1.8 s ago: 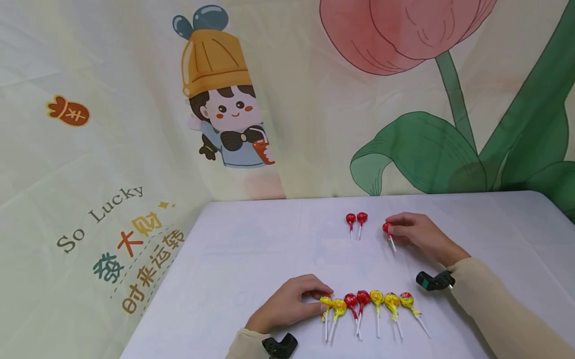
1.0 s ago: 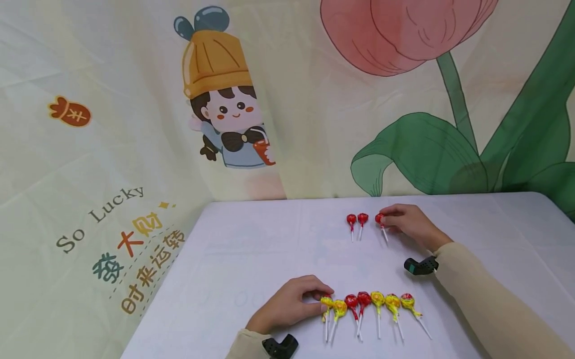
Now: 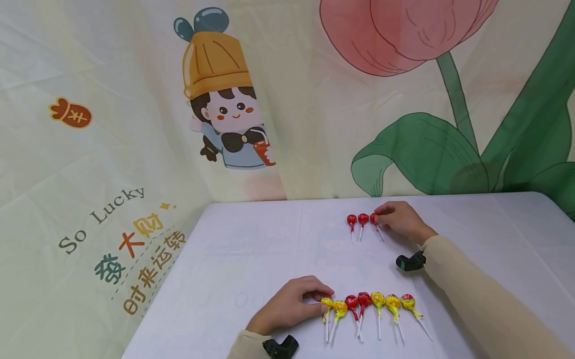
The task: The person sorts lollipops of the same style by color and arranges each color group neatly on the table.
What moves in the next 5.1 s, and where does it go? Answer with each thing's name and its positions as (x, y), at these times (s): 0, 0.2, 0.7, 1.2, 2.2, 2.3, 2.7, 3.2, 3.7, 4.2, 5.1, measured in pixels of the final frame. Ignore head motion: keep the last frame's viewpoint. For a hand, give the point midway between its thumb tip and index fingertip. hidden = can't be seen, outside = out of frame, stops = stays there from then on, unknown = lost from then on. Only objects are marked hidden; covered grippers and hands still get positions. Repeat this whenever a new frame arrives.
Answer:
yellow lollipop: (327, 308) (327, 308) (327, 308) (327, 308) (328, 306) (328, 306) (327, 306) (325, 299) (324, 295) (323, 285) (332, 259)
left hand: (316, 297) (316, 298) (316, 298) (316, 298) (315, 296) (315, 296) (314, 296) (313, 289) (311, 285) (310, 274) (318, 250)
right hand: (358, 215) (358, 215) (356, 214) (360, 213) (378, 234) (379, 237) (383, 245) (386, 258) (385, 272) (386, 288) (387, 292)

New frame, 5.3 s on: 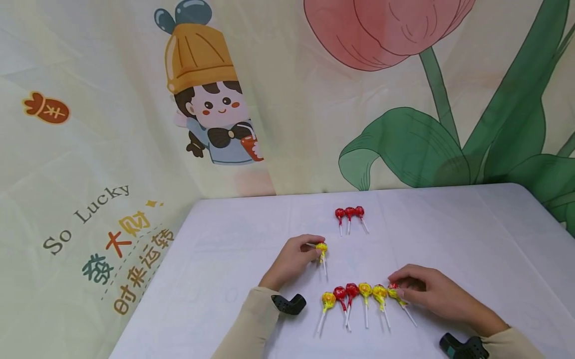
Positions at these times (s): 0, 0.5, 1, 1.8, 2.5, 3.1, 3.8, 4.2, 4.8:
yellow lollipop: (323, 252) (325, 248) (328, 247) (336, 242) stops
left hand: (308, 243) (310, 240) (314, 239) (322, 234) stops

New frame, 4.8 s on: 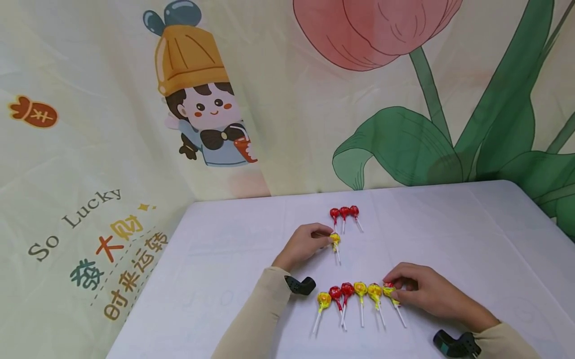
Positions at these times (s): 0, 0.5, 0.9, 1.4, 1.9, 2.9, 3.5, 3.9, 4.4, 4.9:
yellow lollipop with red logo: (391, 293) (392, 294) (393, 292) (392, 290) (392, 287) (392, 283) (390, 273) (383, 257) (379, 247) (373, 242)
left hand: (317, 235) (312, 240) (310, 245) (307, 257) (308, 266) (307, 290) (308, 294) stops
right hand: (370, 285) (370, 284) (372, 283) (372, 279) (371, 277) (371, 273) (369, 263) (365, 248) (360, 239) (354, 234)

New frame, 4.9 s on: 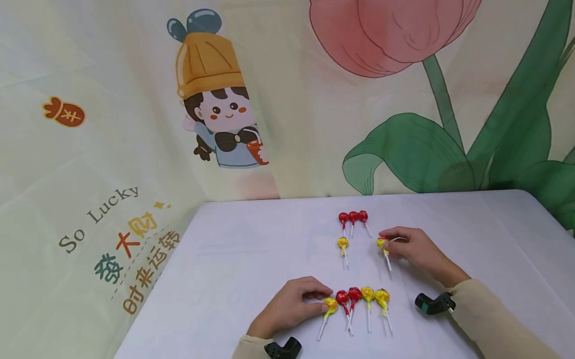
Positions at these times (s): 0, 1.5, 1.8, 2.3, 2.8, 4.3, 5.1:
yellow lollipop with red logo: (383, 246) (367, 241) (364, 239) (358, 237) (355, 240) stops
right hand: (363, 238) (348, 233) (345, 232) (341, 231) stops

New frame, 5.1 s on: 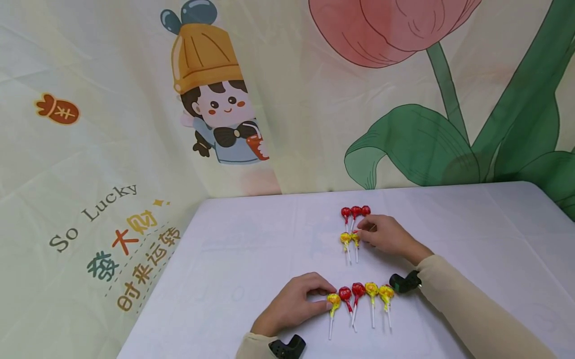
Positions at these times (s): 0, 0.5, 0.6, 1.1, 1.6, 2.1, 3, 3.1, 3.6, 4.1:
yellow lollipop: (333, 303) (334, 303) (334, 302) (333, 301) (333, 297) (332, 283) (331, 257) (331, 255) (332, 247) (333, 241)
left hand: (319, 295) (319, 294) (319, 294) (319, 293) (317, 288) (315, 274) (315, 250) (315, 248) (315, 241) (315, 235)
right hand: (341, 231) (354, 236) (356, 240) (362, 257) (368, 273) (366, 284) stops

